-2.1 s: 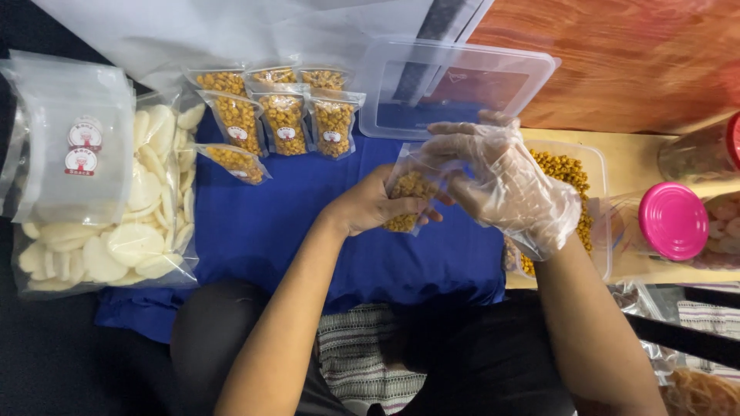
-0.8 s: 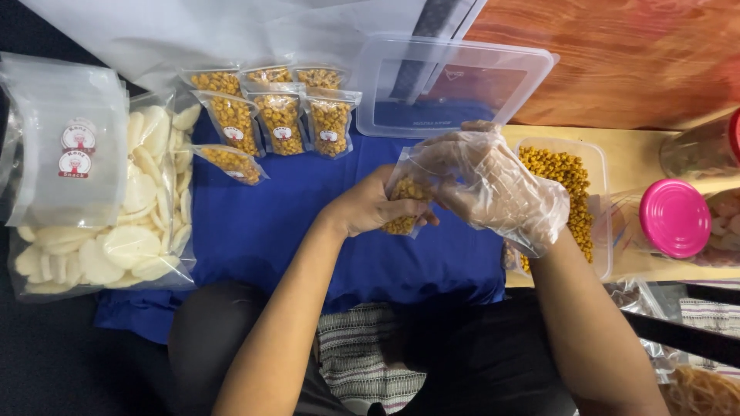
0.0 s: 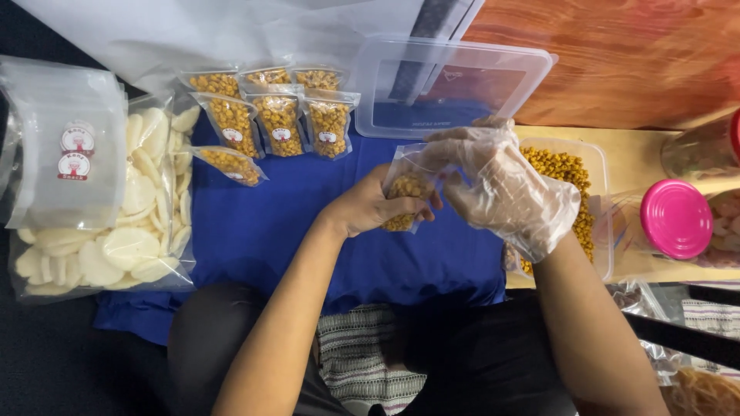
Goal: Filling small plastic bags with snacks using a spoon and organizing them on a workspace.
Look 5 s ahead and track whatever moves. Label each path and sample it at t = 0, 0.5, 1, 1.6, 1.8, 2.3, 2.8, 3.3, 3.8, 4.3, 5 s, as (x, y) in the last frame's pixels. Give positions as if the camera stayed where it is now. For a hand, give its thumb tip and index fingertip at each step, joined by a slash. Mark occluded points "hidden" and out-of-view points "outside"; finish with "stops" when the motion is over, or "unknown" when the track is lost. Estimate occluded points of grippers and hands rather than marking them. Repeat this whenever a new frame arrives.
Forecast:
small clear zip pouch of yellow corn snacks: (405, 192) (409, 192) (419, 196) (460, 194) (491, 191) (521, 204) (527, 200) (516, 191) (524, 188) (534, 186) (527, 187)
metal spoon: hidden hidden hidden hidden hidden (559, 214) (567, 213) (587, 195) (589, 183) (578, 188) (580, 199)
left hand: (431, 205)/(434, 188) (433, 206)/(437, 194) (421, 173)/(452, 164) (471, 196)/(470, 174) (519, 210)/(505, 175) (536, 220)/(532, 187) (540, 224)/(529, 185) (525, 198)/(525, 176) (528, 205)/(537, 170) (554, 211)/(546, 160) (534, 209)/(538, 170)
right hand: (447, 180)/(416, 159) (432, 184)/(410, 169) (447, 178)/(424, 156) (489, 192)/(483, 182) (575, 169)/(569, 154) (554, 229)/(558, 223) (565, 220)/(578, 211) (595, 205)/(593, 195) (591, 189)/(593, 181) (582, 188)/(580, 184) (599, 213)/(596, 202)

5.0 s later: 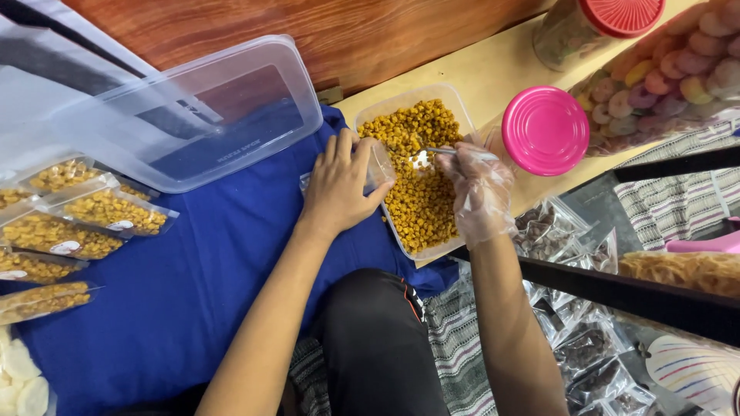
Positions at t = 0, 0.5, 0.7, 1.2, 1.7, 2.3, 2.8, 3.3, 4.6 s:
small clear zip pouch of yellow corn snacks: (370, 171) (386, 161) (387, 158) (382, 160) (380, 159) (387, 157) (393, 154) (396, 152) (387, 165)
metal spoon: (444, 150) (448, 154) (458, 143) (437, 139) (437, 152) (453, 150) (460, 147) (464, 146) (424, 178)
left hand: (389, 190)/(372, 149) (408, 178)/(394, 138) (406, 177)/(390, 136) (397, 178)/(381, 139) (394, 176)/(381, 140) (398, 174)/(389, 133) (406, 174)/(391, 127) (413, 171)/(393, 121) (405, 184)/(387, 147)
right hand: (466, 158)/(461, 146) (461, 162)/(454, 148) (481, 152)/(475, 143) (450, 139)/(447, 135) (445, 149)/(443, 143) (481, 171)/(471, 148) (478, 154)/(474, 142) (484, 147)/(485, 139) (424, 165)/(425, 149)

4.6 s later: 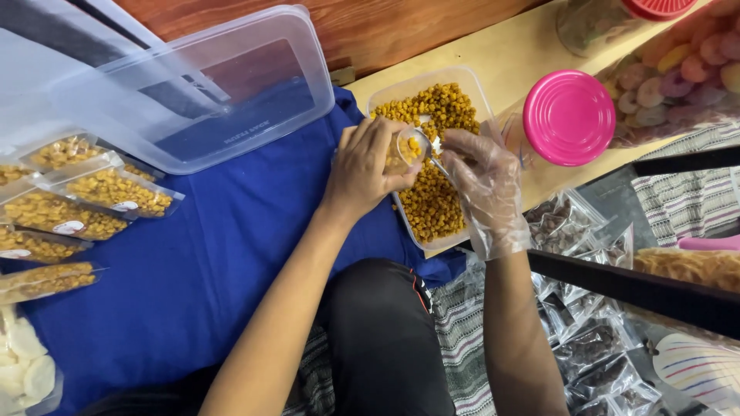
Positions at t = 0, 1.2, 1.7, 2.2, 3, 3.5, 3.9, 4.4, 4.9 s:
small clear zip pouch of yellow corn snacks: (402, 151) (199, 245) (184, 244) (179, 246) (175, 247) (177, 243) (174, 240) (183, 236) (166, 256)
left hand: (420, 172)/(404, 132) (180, 240)/(171, 255) (131, 247)/(138, 262) (138, 245)/(142, 259) (133, 244)/(138, 260) (139, 239)/(146, 254) (130, 240)/(134, 254) (171, 274)/(118, 214) (215, 252)/(204, 233)
right hand: (442, 152)/(444, 135) (235, 231)/(227, 206) (221, 212)/(220, 214) (210, 219)/(213, 221) (210, 223)/(209, 226) (201, 229)/(200, 232) (212, 214)/(213, 218) (203, 219)/(201, 224) (189, 278)/(121, 272)

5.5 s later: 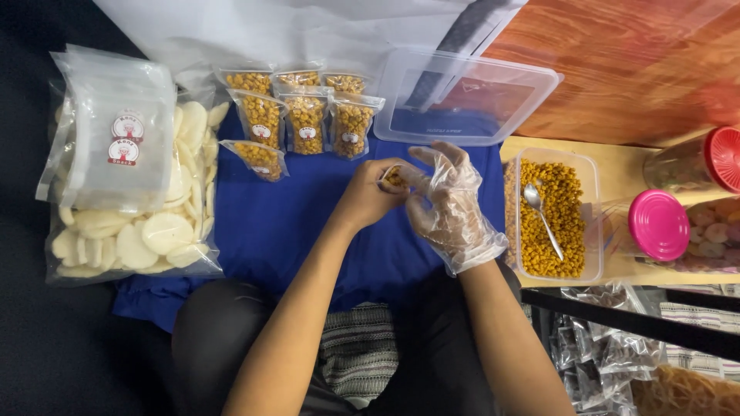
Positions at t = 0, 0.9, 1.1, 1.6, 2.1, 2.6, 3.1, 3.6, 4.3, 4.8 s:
small clear zip pouch of yellow corn snacks: (393, 179) (395, 179) (394, 180) (393, 182) (389, 178) (387, 176) (390, 170) (404, 186) (438, 191) (442, 184)
left hand: (412, 195)/(419, 178) (413, 194)/(419, 172) (405, 194)/(410, 187) (405, 200)/(409, 184) (410, 195)/(409, 181) (414, 193)/(412, 184) (418, 192)/(404, 170) (414, 165)/(416, 180) (439, 172)/(443, 173) (445, 156)/(447, 159)
right hand: (418, 198)/(398, 176) (415, 198)/(393, 179) (407, 200)/(390, 184) (410, 195)/(393, 174) (416, 191)/(397, 169) (412, 190)/(394, 177) (408, 169)/(410, 163) (428, 160)/(426, 159) (460, 164)/(453, 161) (465, 159)/(466, 157)

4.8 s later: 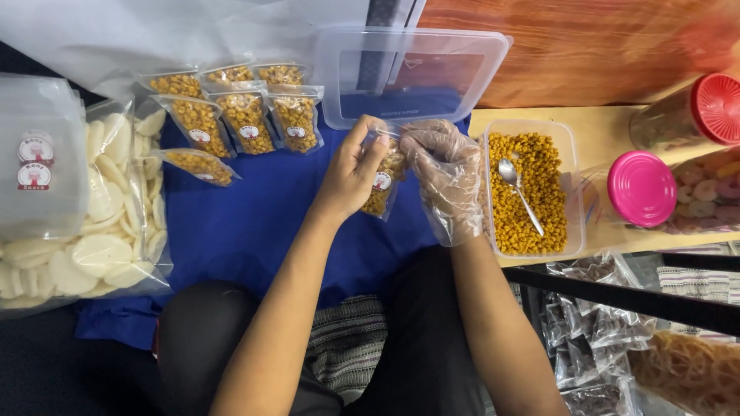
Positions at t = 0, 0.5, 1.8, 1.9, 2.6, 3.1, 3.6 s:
small clear zip pouch of yellow corn snacks: (383, 174) (380, 174) (369, 175) (370, 175) (366, 178) stops
left hand: (384, 144)/(389, 147) (381, 144)/(386, 151) (363, 135)/(371, 143) (364, 137)/(371, 146) (373, 151)/(371, 151) (378, 160)/(368, 151) (389, 164)/(369, 143)
right hand: (399, 145)/(401, 143) (400, 135)/(414, 125) (384, 140)/(396, 146) (385, 141)/(394, 150) (381, 145)/(388, 152) (389, 154)/(389, 153) (397, 153)/(400, 156)

